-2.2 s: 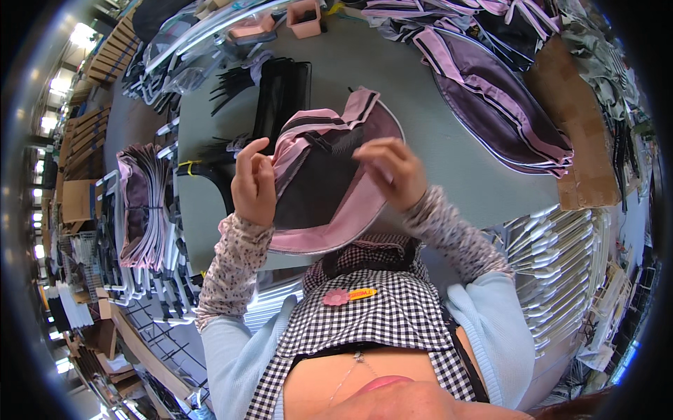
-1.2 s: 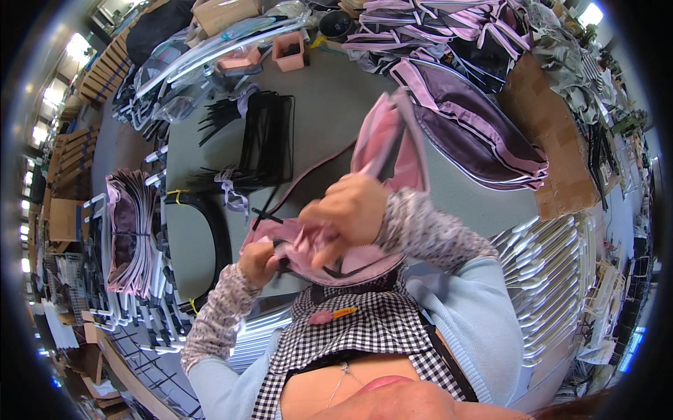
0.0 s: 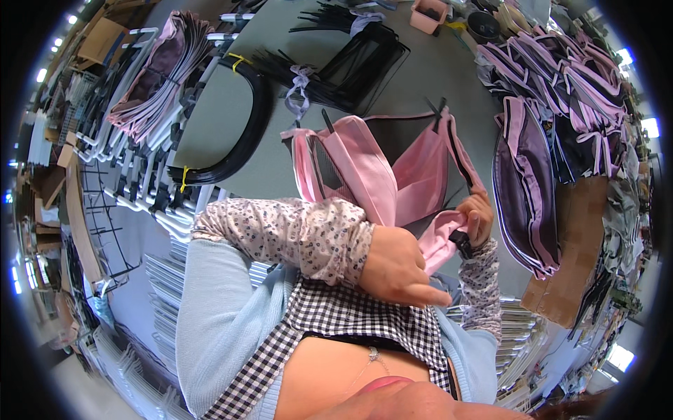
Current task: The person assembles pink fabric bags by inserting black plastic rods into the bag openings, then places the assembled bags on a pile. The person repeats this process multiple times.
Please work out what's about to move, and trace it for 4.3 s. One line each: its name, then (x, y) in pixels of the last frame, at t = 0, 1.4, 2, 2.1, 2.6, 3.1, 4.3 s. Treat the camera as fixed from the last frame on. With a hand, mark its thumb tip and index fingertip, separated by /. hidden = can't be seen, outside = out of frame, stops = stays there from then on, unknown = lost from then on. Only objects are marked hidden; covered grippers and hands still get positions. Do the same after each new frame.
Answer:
pink fabric bag with black mesh: (526, 184) (526, 184) (526, 184) (526, 184) (519, 187) (492, 188) (420, 147)
right hand: (473, 211)/(463, 214) (463, 250)/(470, 246) (465, 256)/(468, 253) (467, 254)/(469, 252) (517, 209)/(533, 201) (443, 224)/(446, 212) (438, 220)/(466, 232)

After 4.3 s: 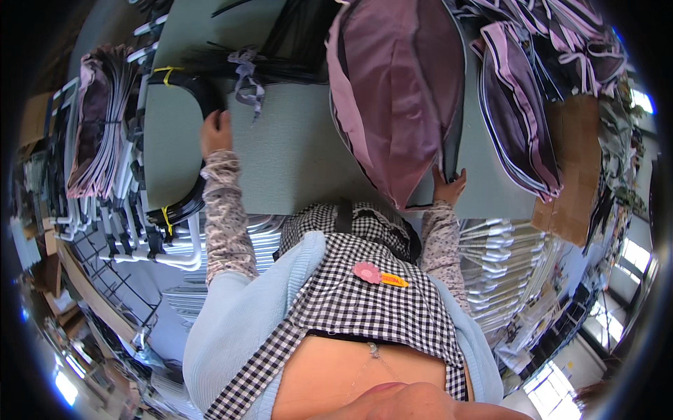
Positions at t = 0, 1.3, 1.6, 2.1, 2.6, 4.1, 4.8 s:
pink fabric bag with black mesh: (395, 94) (393, 99) (392, 102) (401, 107) (438, 103) (513, 174) (431, 135)
curved black plastic rod: hidden (393, 279) (413, 292) (357, 250) (289, 149) hidden hidden
left hand: (225, 113)/(216, 110) (395, 287)/(417, 274) (412, 300)/(436, 284) (419, 256)/(426, 239) (397, 182)/(395, 170) (537, 244)/(520, 211) (359, 136)/(357, 133)
right hand: (434, 166)/(465, 170) (394, 163)/(392, 168) (393, 162)/(391, 166) (402, 162)/(399, 164) (443, 191)/(456, 153) (579, 151)/(571, 127) (535, 159)/(524, 159)

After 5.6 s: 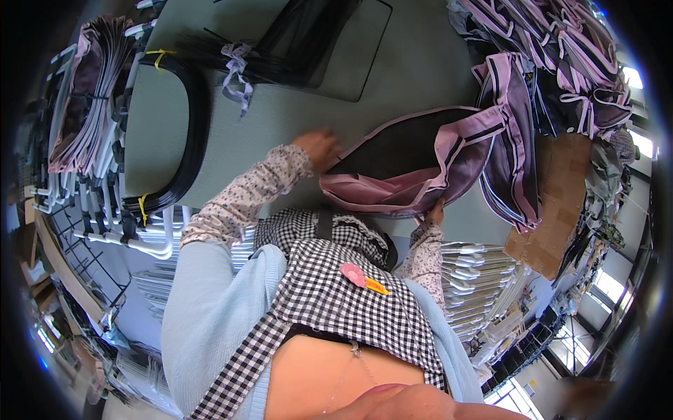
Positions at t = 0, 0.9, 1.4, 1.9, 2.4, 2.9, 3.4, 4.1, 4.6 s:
pink fabric bag with black mesh: (410, 160) (408, 187) (408, 187) (408, 187) (407, 168) (414, 172) (380, 183) (390, 192) (431, 199)
U-shaped black plastic rod: (357, 100) (393, 204) (373, 197) (343, 208) (254, 191) (252, 185) (237, 203) (222, 207) (292, 219)
left hand: (336, 152)/(334, 144) (347, 208)/(350, 202) (296, 175)/(294, 147) (235, 232)/(249, 201) (311, 204)/(309, 195) (327, 197)/(322, 179) (294, 204)/(294, 193) (274, 213)/(268, 204) (365, 255)/(357, 223)
right hand: (442, 196)/(431, 199) (475, 183)/(473, 176) (467, 187)/(464, 170) (446, 192)/(456, 174) (367, 202)/(358, 181) (376, 208)/(370, 194) (427, 175)/(440, 144) (500, 166)/(498, 162) (507, 199)/(504, 205)

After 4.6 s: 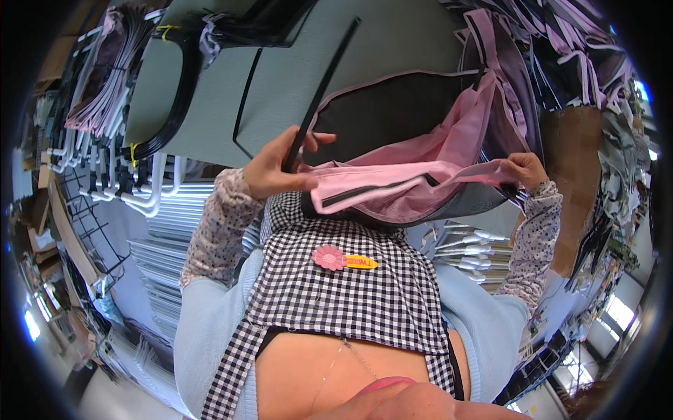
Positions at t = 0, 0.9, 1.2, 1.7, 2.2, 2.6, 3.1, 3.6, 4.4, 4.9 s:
pink fabric bag with black mesh: (410, 152) (407, 156) (418, 150) (420, 145) (436, 147) (429, 151) (413, 137) (431, 150) (451, 160) (427, 120)
U-shaped black plastic rod: (252, 157) (257, 169) (262, 178) (205, 199) (209, 193) (208, 193) (305, 179) (337, 132) (384, 167) hidden
left hand: (311, 186)/(308, 152) (309, 159)/(319, 162) (319, 146)/(325, 153) (239, 213)/(238, 215) (258, 230)/(237, 230) (262, 232)/(236, 230) (305, 194)/(300, 180) (307, 131)/(284, 132) (452, 78)/(477, 63) (395, 131)/(393, 101)
right hand: (504, 160)/(503, 172) (492, 155)/(499, 144) (355, 177)/(361, 163) (412, 169)/(416, 158) (429, 187)/(427, 177) (418, 189)/(417, 179) (399, 173)/(399, 166) (480, 207)/(491, 204) (432, 169)/(442, 157) (257, 154)/(247, 146)

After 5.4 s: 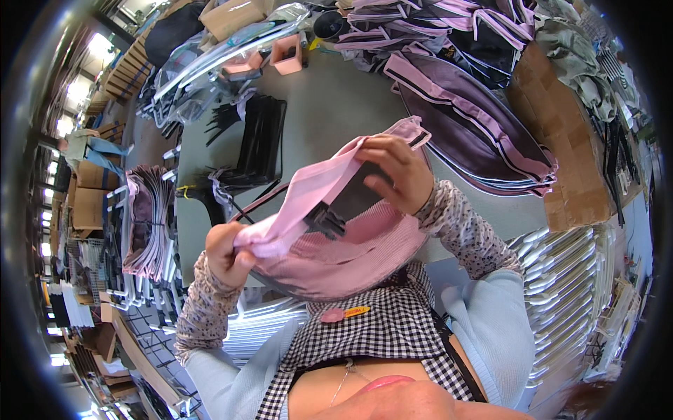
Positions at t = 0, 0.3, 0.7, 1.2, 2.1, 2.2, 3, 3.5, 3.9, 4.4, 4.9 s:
pink fabric bag with black mesh: (334, 215) (338, 217) (335, 231) (346, 199) (366, 197) (364, 199) (427, 47) outside hidden hidden hidden
left hand: (254, 254)/(251, 237) (242, 313)/(240, 270) (261, 314)/(253, 282) (262, 236)/(264, 228) (372, 265)/(382, 232) (348, 261)/(354, 223) (343, 117)/(359, 99) outside outside (384, 166)/(377, 144) (383, 201)/(376, 191)
right hand: (365, 180)/(357, 151) (366, 207)/(346, 145) (363, 217)/(354, 153) (347, 259)/(356, 207) (437, 147)/(442, 139) (427, 158)/(435, 149) (493, 114)/(495, 93) (515, 179)/(512, 175) (508, 177)/(505, 176) (507, 145)/(519, 123) (459, 134)/(460, 126)

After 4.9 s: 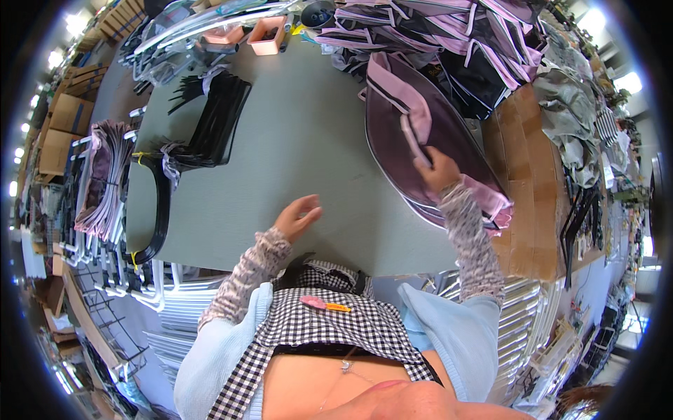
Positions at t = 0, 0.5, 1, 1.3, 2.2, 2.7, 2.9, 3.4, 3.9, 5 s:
pink fabric bag with black mesh: (431, 142) (332, 180) (297, 163) (311, 173) (272, 184) (265, 170) (266, 168) (252, 164) (244, 157) (246, 176)
curved black plastic rod: hidden hidden hidden hidden (121, 239) (119, 272) (98, 268) (66, 260) (156, 183) hidden
left hand: (318, 212)/(316, 198) (275, 196)/(274, 191) (216, 180)/(219, 176) (215, 176)/(216, 169) (132, 238)/(139, 224) (132, 292)/(152, 291) (133, 307)/(153, 295) (122, 313)/(138, 298) (217, 237)/(222, 224) (127, 181)/(151, 176)
right hand: (417, 161)/(420, 153) (321, 218)/(341, 204) (471, 192)/(476, 199) (422, 207)/(441, 201) (284, 248)/(281, 247) (288, 237)/(290, 236) (285, 235)/(286, 234) (268, 229)/(270, 224) (217, 242)/(225, 223) (235, 116)/(266, 105)

